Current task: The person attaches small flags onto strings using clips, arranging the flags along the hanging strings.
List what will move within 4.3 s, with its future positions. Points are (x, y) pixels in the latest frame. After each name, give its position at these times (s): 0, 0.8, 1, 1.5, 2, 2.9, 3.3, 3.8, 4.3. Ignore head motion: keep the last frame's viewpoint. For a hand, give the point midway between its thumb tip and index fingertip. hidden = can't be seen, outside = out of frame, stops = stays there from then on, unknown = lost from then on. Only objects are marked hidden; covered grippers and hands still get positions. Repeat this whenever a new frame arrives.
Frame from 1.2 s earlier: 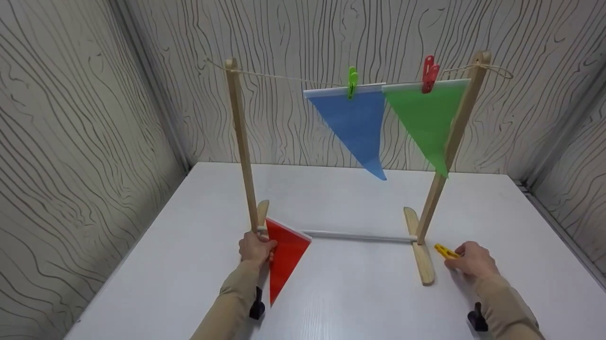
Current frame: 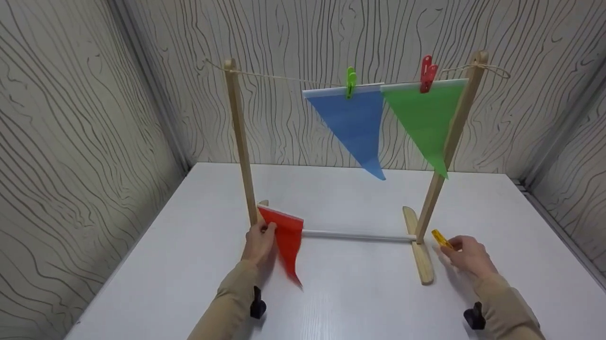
red triangular flag: (286, 238) (279, 219) (279, 211) (283, 200) (275, 189) (273, 172) (274, 166) (271, 159) (272, 145)
yellow clothespin: (442, 240) (440, 216) (445, 210) (446, 208) (421, 204) (387, 172) (374, 153) (355, 130) (334, 104)
left hand: (284, 232) (282, 217) (282, 211) (284, 199) (276, 184) (272, 160) (269, 150) (265, 140) (264, 128)
right hand: (452, 254) (446, 231) (449, 225) (458, 218) (438, 213) (404, 181) (390, 162) (371, 138) (350, 110)

